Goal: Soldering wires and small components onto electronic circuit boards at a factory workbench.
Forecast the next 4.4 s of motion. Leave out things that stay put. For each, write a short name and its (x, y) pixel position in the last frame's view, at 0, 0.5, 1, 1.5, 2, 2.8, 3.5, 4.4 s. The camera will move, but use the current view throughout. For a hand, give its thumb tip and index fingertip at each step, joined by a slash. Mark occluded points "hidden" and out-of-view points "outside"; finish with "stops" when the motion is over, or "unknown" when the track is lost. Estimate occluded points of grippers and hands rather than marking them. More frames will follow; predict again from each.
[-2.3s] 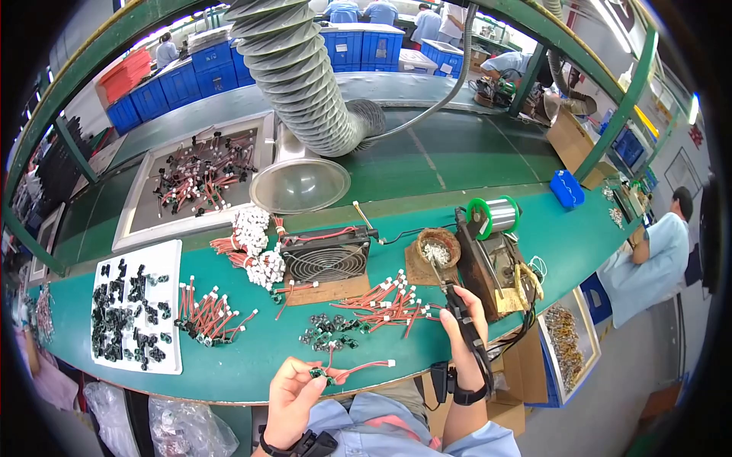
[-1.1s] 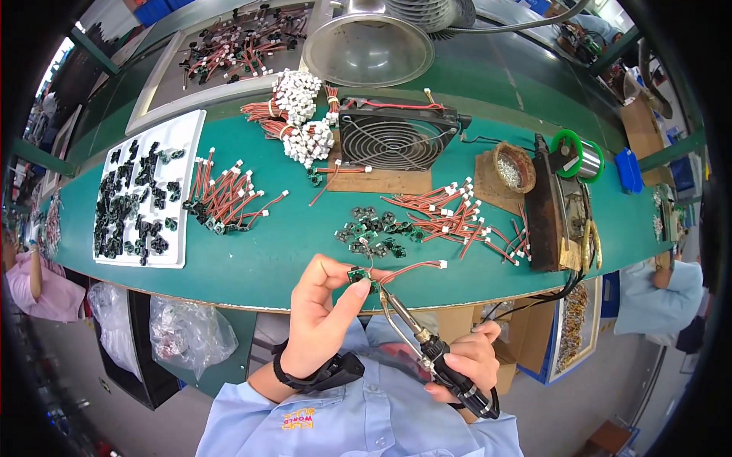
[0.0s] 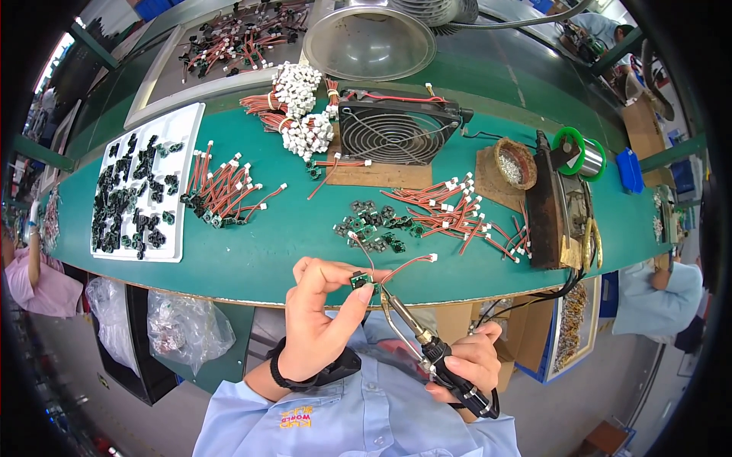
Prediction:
black soldering iron with feed tube: (436, 352) (432, 359) (483, 327) (526, 293) (477, 278) (489, 280) (486, 264) (496, 262)
small green circuit board with red wires: (363, 281) (360, 285) (360, 287) (358, 288) (418, 335) hidden hidden hidden
bunch of wired circuit boards: (224, 192) (224, 192) (224, 192) (224, 192) (224, 192) (225, 193) (231, 218) hidden
left hand: (365, 289)/(350, 285) (358, 293)/(345, 288) (359, 294)/(346, 291) (358, 289)/(351, 286) (402, 337)/(403, 323) (244, 219)/(201, 160) (240, 210)/(255, 177) (237, 170)/(233, 132)

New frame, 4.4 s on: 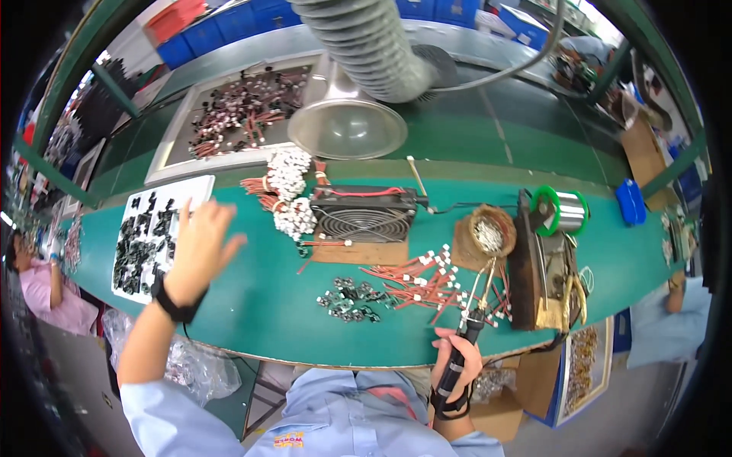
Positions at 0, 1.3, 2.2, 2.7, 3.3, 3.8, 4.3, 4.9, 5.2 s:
black soldering iron with feed tube: (471, 327) (498, 364) (489, 325) (424, 353) (422, 356) (433, 356) (445, 358) (431, 357) (428, 358)
red-black wire with white connector: hidden hidden (433, 340) (385, 388) (385, 393) (391, 392) (397, 390) (399, 394) (388, 393)
left hand: (238, 243)/(234, 210) (415, 307)/(436, 272) (359, 390)/(369, 364) (377, 393)/(379, 390) (377, 396)/(371, 397) (377, 392)/(373, 393) (370, 392)/(373, 385) (382, 396)/(384, 388) (374, 391)/(373, 382)
right hand: (443, 341)/(455, 334) (466, 375)/(478, 377) (455, 346)/(468, 347) (382, 398)/(410, 388) (383, 403)/(412, 393) (389, 399)/(416, 390) (400, 393)/(425, 388) (394, 395)/(415, 387) (393, 393)/(411, 388)

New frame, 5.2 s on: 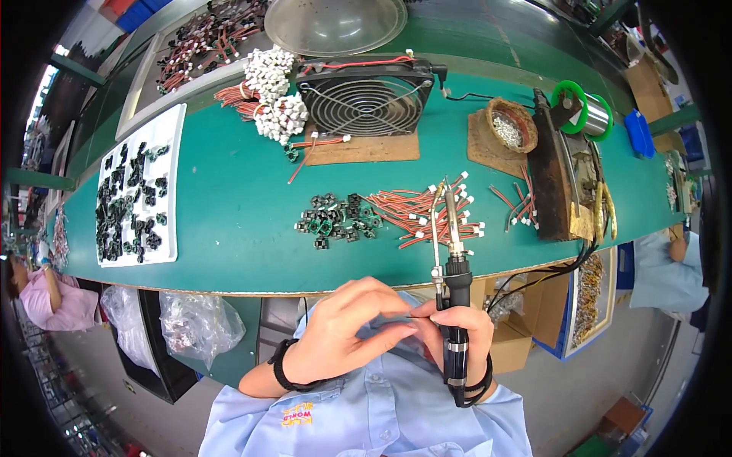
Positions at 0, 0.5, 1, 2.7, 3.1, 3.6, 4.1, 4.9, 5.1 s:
black soldering iron with feed tube: (457, 272) (458, 256) (441, 236) (441, 241) (442, 243) (442, 238) (440, 233) (477, 207) (500, 208)
small green circuit board: hidden (319, 242) (368, 293) (379, 318) (382, 316) (382, 314) (375, 299) (333, 290) (336, 288)
red-black wire with white connector: (414, 319) (422, 299) (410, 295) (407, 323) (412, 324) (413, 320) (408, 306) (396, 240) (396, 240)
left hand: (397, 318)/(395, 306) (318, 249)/(311, 242) (352, 285)/(360, 275) (364, 310)/(393, 297) (364, 309)/(396, 293) (368, 307)/(397, 292) (361, 294)/(377, 277) (326, 290)/(328, 273) (327, 289)/(331, 273)
right hand: (417, 319)/(442, 310) (414, 305)/(440, 293) (405, 302)/(438, 277) (393, 322)/(432, 297) (390, 323)/(435, 297) (396, 320)/(433, 292) (407, 302)/(441, 280) (450, 241)/(451, 231) (460, 232)/(472, 230)

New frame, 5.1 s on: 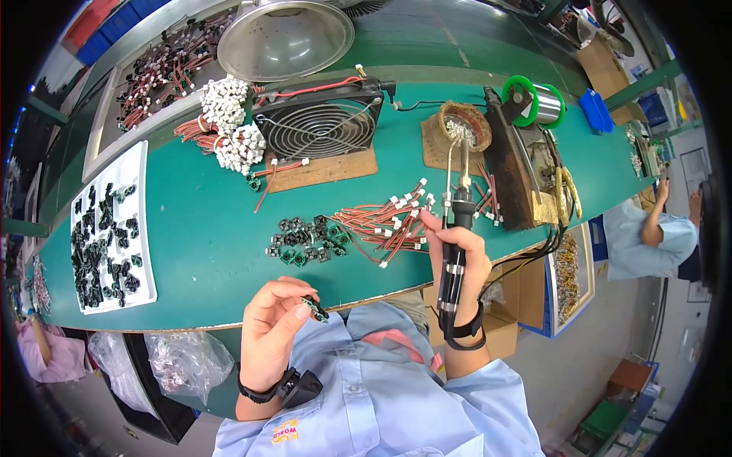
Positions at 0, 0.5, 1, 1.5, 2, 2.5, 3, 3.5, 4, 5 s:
black soldering iron with feed tube: (462, 208) (488, 220) (465, 230) (393, 244) (384, 250) stops
small green circuit board: (315, 308) (362, 312) (372, 314) (355, 327) (348, 330) (348, 330) (350, 328) (350, 326) stops
red-black wire with white connector: hidden (414, 273) (422, 298) (381, 324) (380, 332) (382, 331) (383, 329) (384, 327) stops
left hand: (307, 310)/(307, 294) (357, 313)/(363, 297) (371, 317)/(376, 302) (344, 319)/(354, 309) (331, 322)/(349, 314) (332, 321)/(352, 311) (335, 321)/(354, 308) (335, 320)/(354, 308) (336, 320)/(353, 308) (341, 319)/(353, 306)
right hand: (426, 237)/(438, 232) (430, 262)/(465, 259) (416, 298)/(461, 263) (373, 323)/(397, 292) (361, 335)/(390, 302) (363, 336)/(382, 299) (364, 333)/(387, 299) (363, 331)/(388, 299) (370, 330)/(387, 298) (377, 330)/(392, 303)

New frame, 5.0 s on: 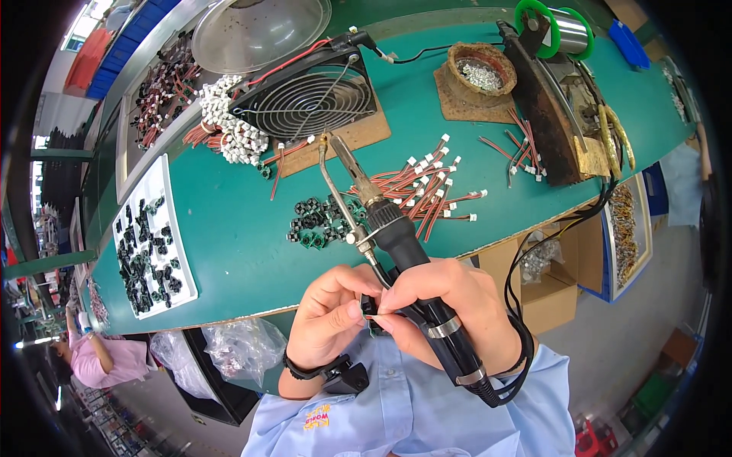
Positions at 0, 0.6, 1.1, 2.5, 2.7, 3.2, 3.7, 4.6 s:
black soldering iron with feed tube: (390, 224) (393, 224) (396, 224) (447, 320) (438, 319) (438, 319) (438, 320) (444, 328)
small green circuit board: (369, 313) (368, 318) (368, 319) (344, 264) (342, 265) (345, 266) stops
red-black wire with white connector: (395, 315) (396, 317) (397, 319) (365, 228) (367, 230) (369, 231) stops
left hand: (353, 307)/(368, 292) (347, 314)/(360, 296) (345, 314)/(361, 295) (340, 264)/(329, 262) (341, 266)/(330, 263) (344, 269)/(333, 265) (346, 271)/(334, 267) (344, 275)/(333, 269)

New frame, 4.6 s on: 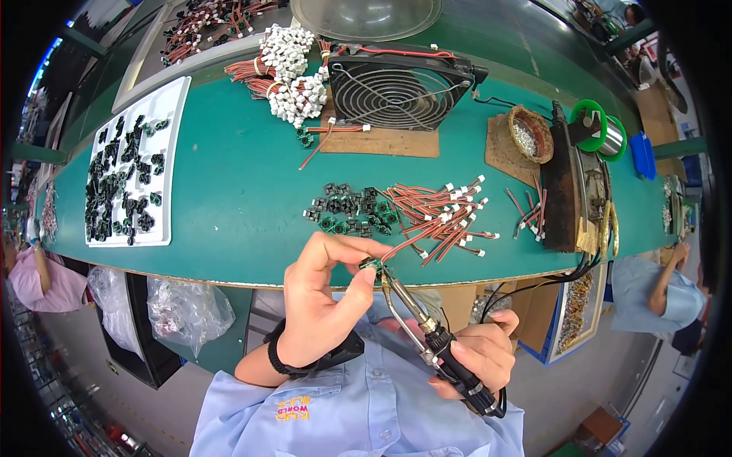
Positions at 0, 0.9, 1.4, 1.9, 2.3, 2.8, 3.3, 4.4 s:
black soldering iron with feed tube: (440, 342) (533, 237) (468, 228) (517, 244) (454, 263) (480, 248) (453, 242) (449, 248)
small green circuit board: (373, 267) (362, 281) (334, 263) (374, 281) (377, 286) (381, 292) (386, 294) (386, 300)
red-black wire with white connector: (411, 240) (416, 259) (370, 229) (413, 270) (418, 275) (425, 282) (413, 286) (408, 290)
red-black wire with white connector: hidden hidden hidden (467, 277) (410, 309) (442, 311) (422, 317) (425, 323)
left hand: (368, 270)/(361, 261) (350, 272)/(345, 261) (323, 262)/(314, 254) (367, 284)/(366, 268) (392, 311)/(399, 301) (383, 300)/(385, 276) (371, 290)/(391, 269) (372, 296)/(390, 277)
right hand: (424, 373)/(448, 345) (491, 263)/(510, 248) (443, 262)/(449, 253) (447, 284)/(496, 278) (415, 309)/(439, 297) (421, 315)/(471, 283) (401, 319)/(447, 283) (397, 327)/(447, 295)

